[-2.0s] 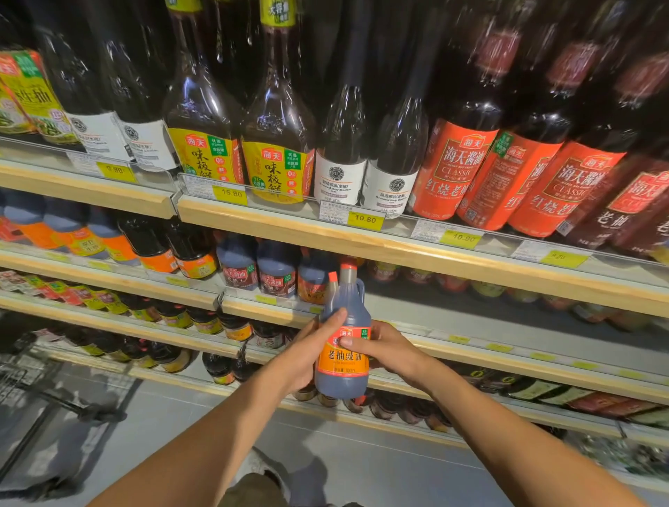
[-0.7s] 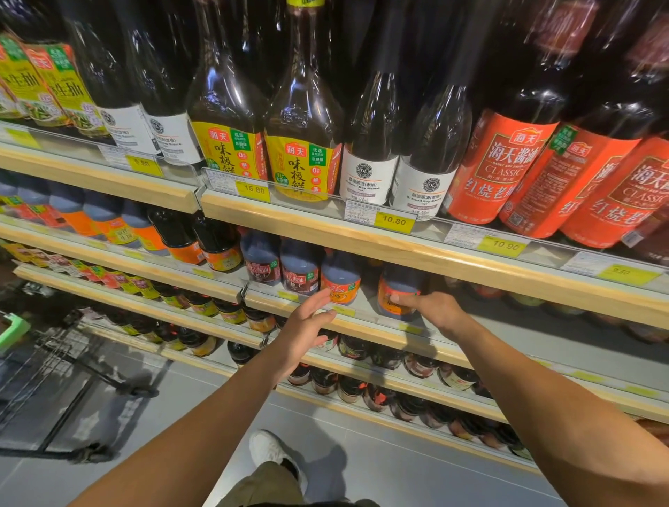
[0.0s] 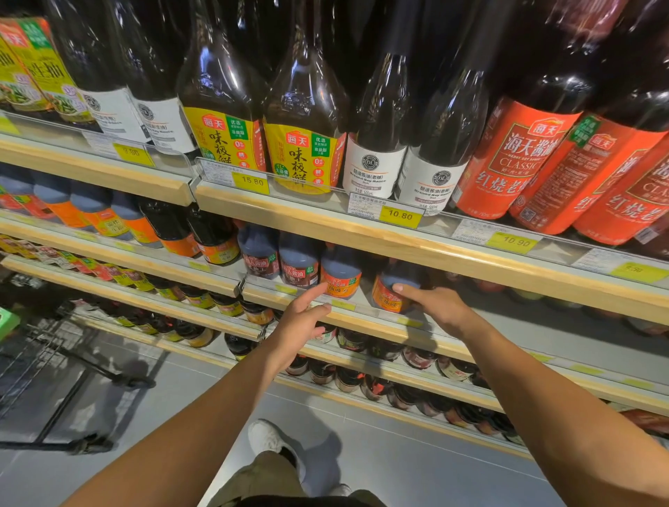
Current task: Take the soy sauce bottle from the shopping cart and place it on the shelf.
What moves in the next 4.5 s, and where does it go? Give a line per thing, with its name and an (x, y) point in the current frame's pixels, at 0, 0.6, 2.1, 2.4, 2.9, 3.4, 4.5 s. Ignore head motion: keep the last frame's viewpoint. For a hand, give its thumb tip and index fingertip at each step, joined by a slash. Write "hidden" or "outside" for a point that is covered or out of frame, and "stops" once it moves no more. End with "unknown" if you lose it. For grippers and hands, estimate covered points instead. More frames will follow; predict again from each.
soy sauce jug with orange label: (395, 287) (376, 283) (374, 282) (374, 282) (374, 282) hidden hidden
left hand: (330, 304)/(328, 281) (257, 278)/(234, 265) (265, 294)/(254, 269) (269, 323)/(250, 285) (158, 365)/(124, 313) outside outside
right hand: (394, 285)/(404, 303) (383, 279)/(385, 282) (378, 278)/(385, 280) (369, 299)/(403, 284) (233, 340)/(261, 278) outside outside

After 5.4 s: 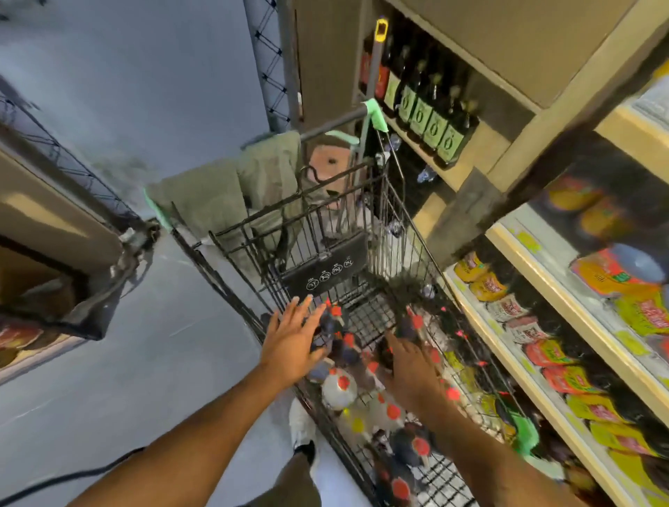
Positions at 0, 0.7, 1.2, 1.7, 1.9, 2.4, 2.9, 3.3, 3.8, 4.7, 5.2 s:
soy sauce jug with brown and yellow label: (348, 352) (342, 345) (345, 341) (361, 306) (360, 301) (328, 305) (299, 291) (297, 284) (301, 284) (365, 267) (370, 264)
soy sauce jug with brown and yellow label: (330, 321) (330, 321) (330, 321) (330, 321) (330, 321) (330, 321) (330, 321) (332, 318) (355, 299) (427, 258) (445, 261)
left hand: (330, 346)/(321, 300) (306, 331)/(319, 299) (296, 324)/(315, 309) (332, 274)/(344, 296) (350, 274)/(361, 291) (312, 266)/(331, 287) (285, 258)/(307, 273) (287, 259)/(303, 266) (289, 249)/(305, 266) (343, 225)/(387, 255) (352, 220)/(390, 257)
right hand: (374, 362)/(386, 332) (349, 340)/(348, 336) (355, 332)/(353, 332) (376, 271)/(380, 265) (374, 254)/(379, 251) (367, 253)/(369, 253) (343, 326)/(348, 323) (332, 308)/(335, 307) (363, 279)/(366, 280) (440, 222)/(447, 209) (423, 262)/(449, 237)

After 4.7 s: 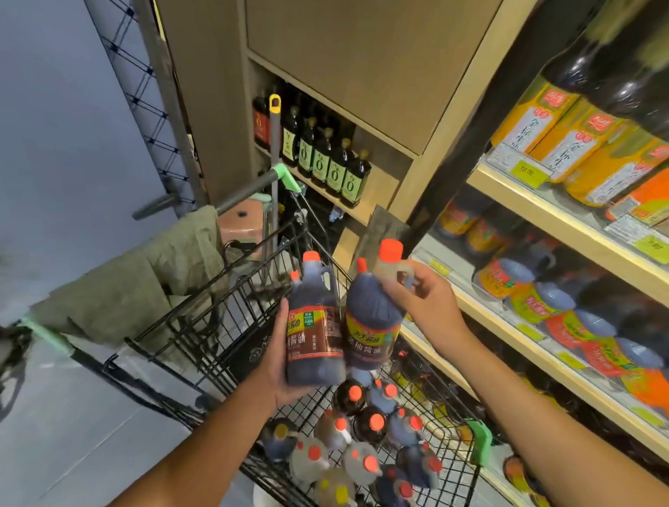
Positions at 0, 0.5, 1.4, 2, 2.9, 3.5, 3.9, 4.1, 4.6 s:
soy sauce jug with brown and yellow label: (315, 329) (320, 328) (576, 489) outside outside hidden hidden hidden outside
soy sauce jug with brown and yellow label: (374, 313) (389, 311) outside hidden hidden hidden hidden hidden hidden
left hand: (288, 299)/(335, 315) (297, 294)/(341, 320) outside/(567, 450) outside unknown
right hand: (382, 285)/(383, 269) (375, 322)/(388, 290) outside outside unknown

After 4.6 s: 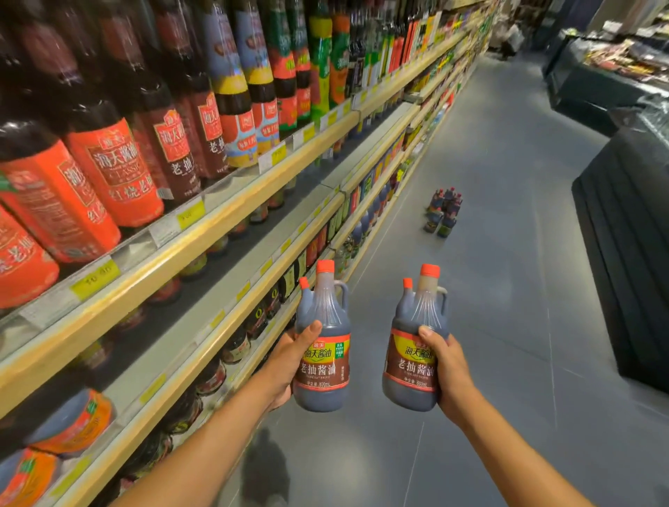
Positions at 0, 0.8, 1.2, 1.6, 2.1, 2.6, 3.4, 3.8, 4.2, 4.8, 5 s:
soy sauce jug with brown and yellow label: (323, 346) (243, 333) (214, 372) (198, 411) (185, 440) (171, 448) (168, 444) (155, 457) (142, 476) (169, 424) (188, 394)
soy sauce jug with brown and yellow label: (417, 346) (293, 269) (262, 288) (240, 318) (194, 307) (179, 309) (174, 318) (148, 342) (118, 369) (130, 351) (130, 351)
left hand: (332, 328)/(328, 318) (247, 310)/(240, 310) (210, 351)/(204, 348) (190, 384)/(188, 387) (179, 412)/(166, 415) (155, 430)/(151, 426) (159, 423)/(152, 425) (145, 435)/(139, 435) (125, 456)/(124, 455) (149, 403)/(151, 399) (165, 374)/(172, 368)
right hand: (413, 334)/(410, 325) (289, 271)/(286, 278) (250, 292)/(245, 295) (216, 324)/(219, 325) (160, 318)/(182, 316) (181, 326)/(201, 313) (174, 305)/(176, 306) (144, 330)/(155, 334) (108, 360)/(126, 363) (152, 330)/(156, 330) (189, 365)/(188, 373)

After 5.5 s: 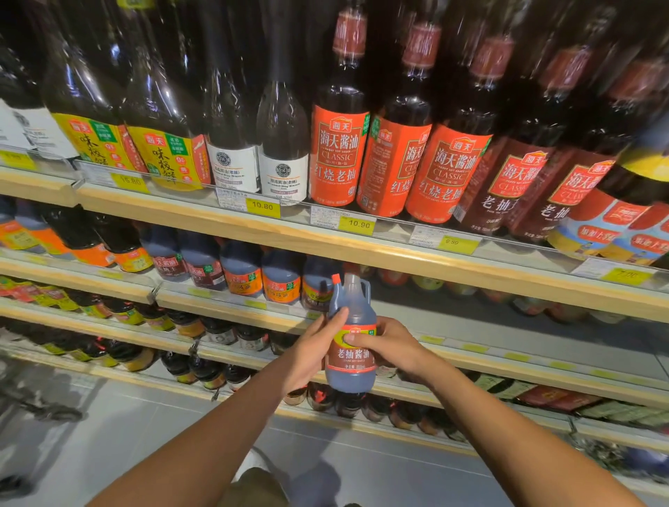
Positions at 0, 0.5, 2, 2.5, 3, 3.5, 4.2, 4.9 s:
soy sauce jug with brown and yellow label: (351, 340) (382, 299) (362, 293) (359, 292) (361, 292) (353, 290) (353, 290) hidden
left hand: (350, 310)/(355, 309) (319, 299)/(312, 284) (315, 308)/(312, 284) (315, 307)/(312, 285) (316, 314)/(315, 288) (274, 343)/(266, 291) outside outside
right hand: (342, 339)/(347, 327) (372, 288)/(376, 294) (370, 289)/(377, 290) (362, 287)/(367, 294) (366, 297)/(374, 292) (332, 325)/(340, 277) (73, 410)/(57, 346) outside

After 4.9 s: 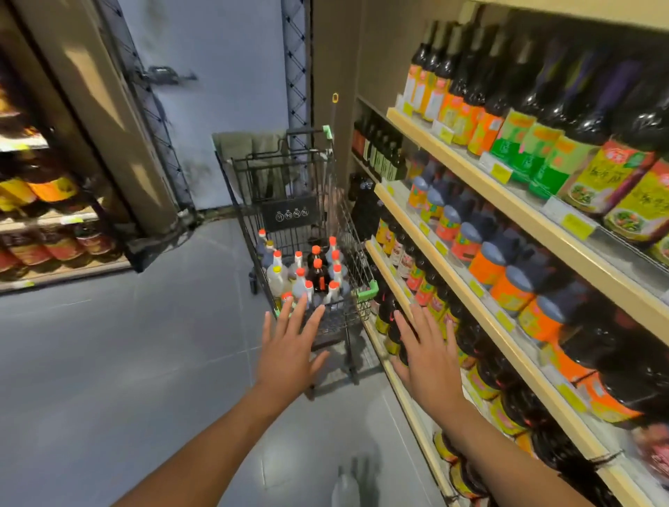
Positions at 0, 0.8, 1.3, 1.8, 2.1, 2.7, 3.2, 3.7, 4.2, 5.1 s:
soy sauce jug with red and yellow label: (266, 249) (266, 249) (266, 249) (266, 249) (266, 249) (266, 249) (260, 247) (263, 218) (273, 190) (266, 203)
left hand: (327, 355)/(317, 308) (251, 246)/(243, 213) (233, 211)/(233, 185) (251, 190)/(256, 173) (255, 197)/(263, 183) (262, 196)/(267, 197) (262, 187)/(266, 192) (261, 186)/(264, 194) (273, 161)/(277, 173) (263, 170)/(271, 183)
right hand: (392, 361)/(401, 315) (292, 258)/(296, 223) (268, 226)/(280, 204) (270, 201)/(288, 197) (273, 217)/(291, 206) (259, 220)/(269, 222) (261, 222)/(262, 228) (265, 191)/(268, 192) (278, 149)/(275, 146) (265, 239)/(271, 244)

